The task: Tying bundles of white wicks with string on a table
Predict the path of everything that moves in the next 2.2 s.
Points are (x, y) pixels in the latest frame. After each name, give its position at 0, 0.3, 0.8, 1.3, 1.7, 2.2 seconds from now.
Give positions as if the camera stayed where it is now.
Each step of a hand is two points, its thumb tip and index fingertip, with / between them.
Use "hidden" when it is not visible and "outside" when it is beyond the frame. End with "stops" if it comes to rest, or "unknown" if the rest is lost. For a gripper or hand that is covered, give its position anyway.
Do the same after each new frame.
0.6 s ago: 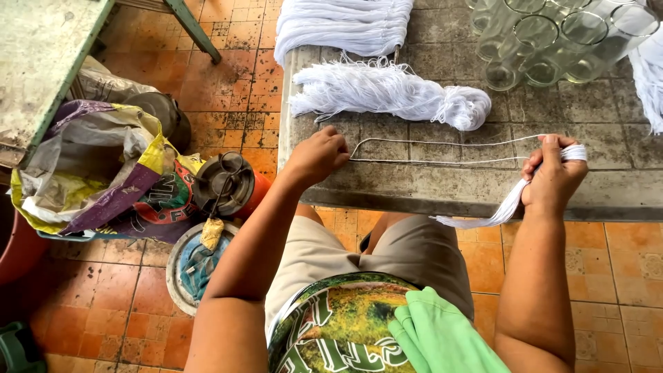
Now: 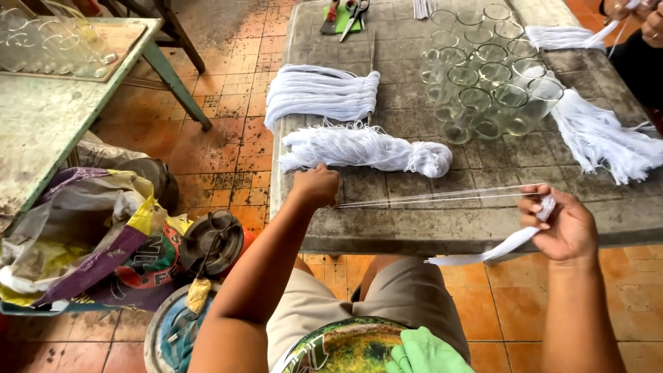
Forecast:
small bundle of white wicks: (521, 235) (525, 224) (415, 242) (424, 245) (412, 252) (388, 261)
thin white string: (437, 197) (435, 198) (413, 217) (382, 244) (385, 247) (369, 237)
left hand: (340, 201)/(330, 191) (340, 207)/(328, 193) (408, 218)/(414, 199) (395, 231)/(391, 228) (405, 238)/(401, 234) (392, 247)/(394, 241)
right hand: (548, 194)/(542, 193) (545, 189)/(544, 191) (394, 222)/(390, 223) (402, 229)/(398, 227) (405, 233)/(403, 229) (390, 236)/(381, 233)

